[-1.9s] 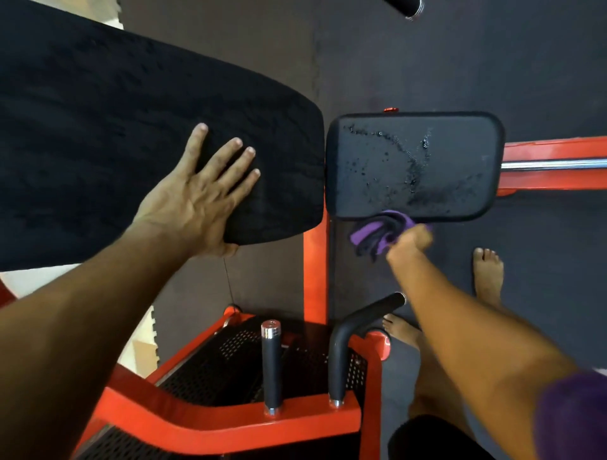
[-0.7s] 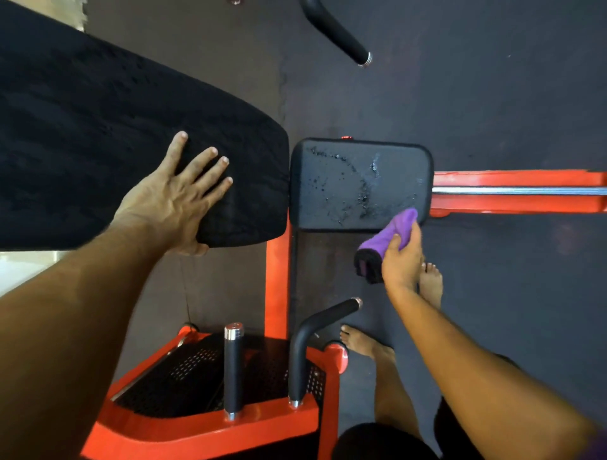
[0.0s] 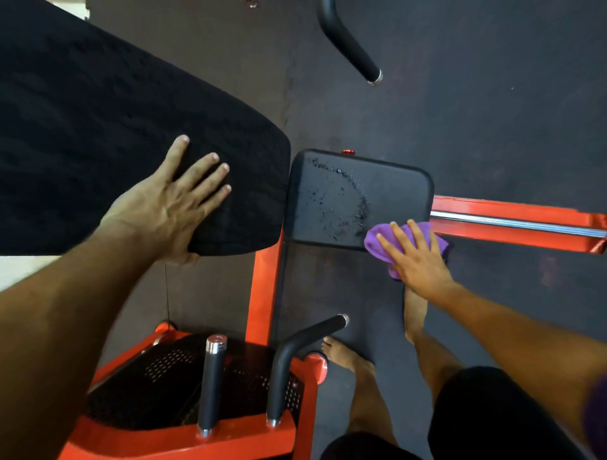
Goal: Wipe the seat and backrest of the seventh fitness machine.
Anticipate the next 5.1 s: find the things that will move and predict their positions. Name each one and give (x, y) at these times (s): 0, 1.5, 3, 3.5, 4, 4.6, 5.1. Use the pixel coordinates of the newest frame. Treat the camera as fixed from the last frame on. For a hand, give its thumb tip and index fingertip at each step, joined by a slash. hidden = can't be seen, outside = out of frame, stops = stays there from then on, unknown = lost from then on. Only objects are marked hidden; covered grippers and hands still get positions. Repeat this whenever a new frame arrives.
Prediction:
purple and black cleaning cloth: (403, 242) (374, 224) hidden (322, 190) (330, 154) (336, 259) (390, 248)
right hand: (396, 273)/(384, 238) (381, 246)/(355, 222) unknown

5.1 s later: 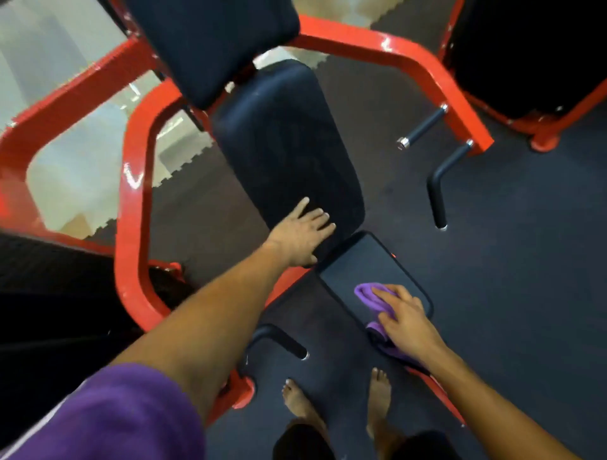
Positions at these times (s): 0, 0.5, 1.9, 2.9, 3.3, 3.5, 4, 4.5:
purple and black cleaning cloth: (377, 309) (336, 319) outside outside outside outside outside outside
left hand: (313, 263)/(330, 227) (228, 321)/(205, 279) outside outside outside outside (276, 119)/(263, 79) (275, 132)/(262, 96)
right hand: (385, 316)/(374, 290) (344, 322)/(323, 295) outside outside outside outside outside outside

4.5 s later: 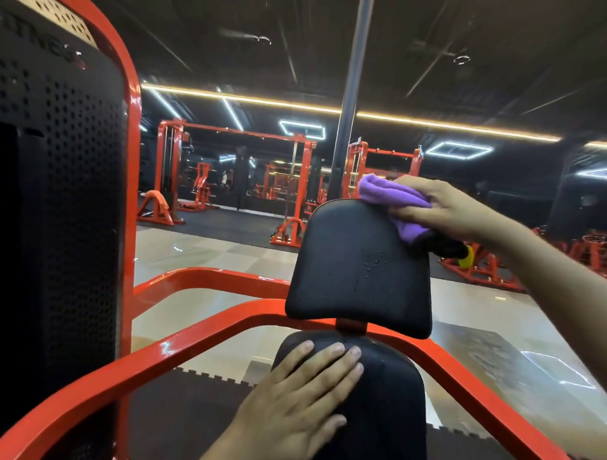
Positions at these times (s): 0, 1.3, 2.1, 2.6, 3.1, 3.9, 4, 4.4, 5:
purple and black cleaning cloth: (403, 207) (414, 290) (349, 239) (334, 204) (333, 210) (430, 377) (431, 378) (431, 401) (425, 402)
left hand: (339, 409)/(352, 359) (326, 411)/(339, 366) (327, 416)/(343, 372) (319, 424)/(336, 380) (311, 425)/(330, 381) (360, 436)/(371, 384) (362, 437)/(373, 385) (362, 437)/(371, 385) (365, 441)/(371, 390)
right hand: (394, 211)/(380, 200) (367, 316)/(352, 282) (305, 258)/(304, 235) (283, 245)/(296, 231) (282, 252)/(292, 237) (427, 358)/(427, 331) (424, 362)/(423, 333) (424, 371)/(411, 348) (426, 371)/(418, 348)

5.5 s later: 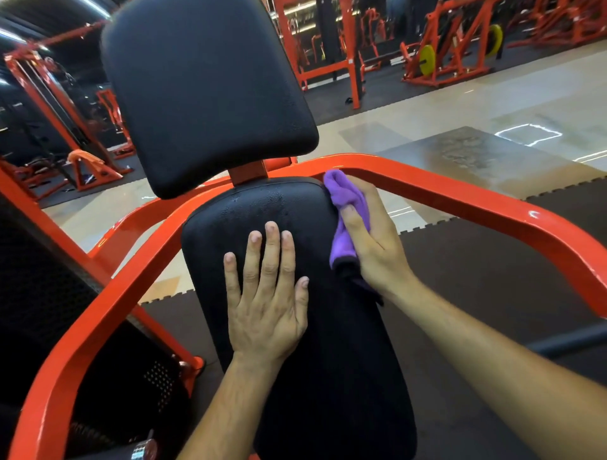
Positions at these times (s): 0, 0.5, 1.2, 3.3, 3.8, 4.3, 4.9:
purple and black cleaning cloth: (346, 228) (368, 298) (390, 346) hidden (376, 427) outside outside
left hand: (300, 276)/(279, 235) (330, 317)/(306, 280) (333, 327)/(311, 288) unknown
right hand: (342, 207)/(337, 181) (366, 290)/(365, 254) (391, 328)/(385, 299) unknown

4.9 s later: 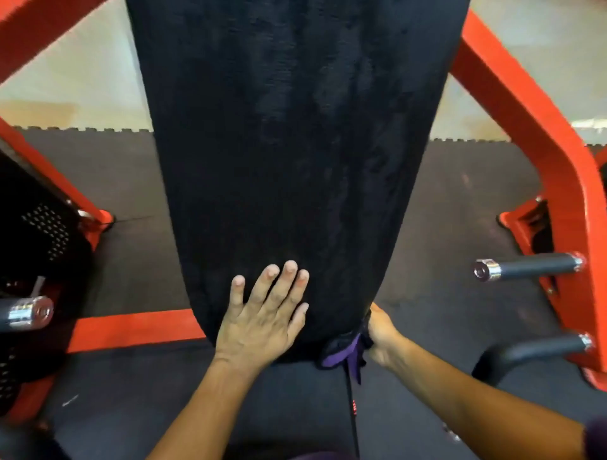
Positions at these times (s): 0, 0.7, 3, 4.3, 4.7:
purple and black cleaning cloth: (347, 351) (258, 380) hidden hidden (96, 45)
left hand: (303, 297)/(300, 263) (256, 418)/(256, 364) unknown
right hand: (348, 307)/(343, 305) (271, 393)/(241, 380) unknown

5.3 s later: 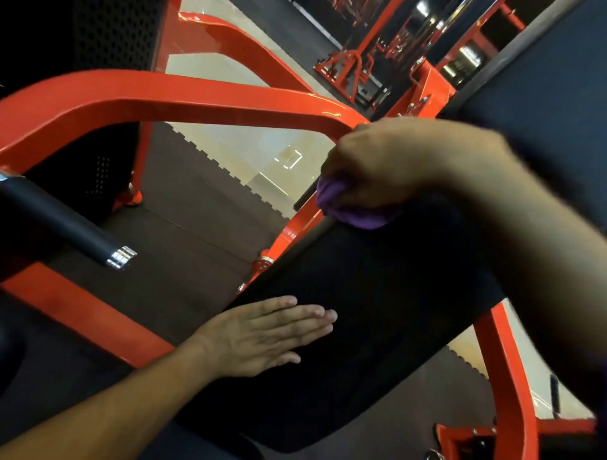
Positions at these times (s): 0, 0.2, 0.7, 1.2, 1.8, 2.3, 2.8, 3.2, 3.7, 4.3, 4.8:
purple and black cleaning cloth: (349, 203) (310, 242) (380, 148) (266, 402) (194, 385) (251, 438) (282, 457) (265, 409) (315, 409) (292, 417) (276, 332)
left hand: (301, 346)/(328, 313) (299, 346)/(327, 315) (296, 328)/(328, 296) (185, 334)/(234, 320) outside outside outside outside (220, 396)/(243, 371) (216, 404)/(241, 381) outside
right hand: (340, 202)/(337, 194) (292, 245)/(292, 235) (365, 153)/(381, 160) (280, 440)/(258, 409) (189, 404)/(167, 389) outside/(244, 450) outside (252, 429)/(249, 417) (306, 399)/(326, 383) (288, 422)/(293, 402) (272, 334)/(279, 313)

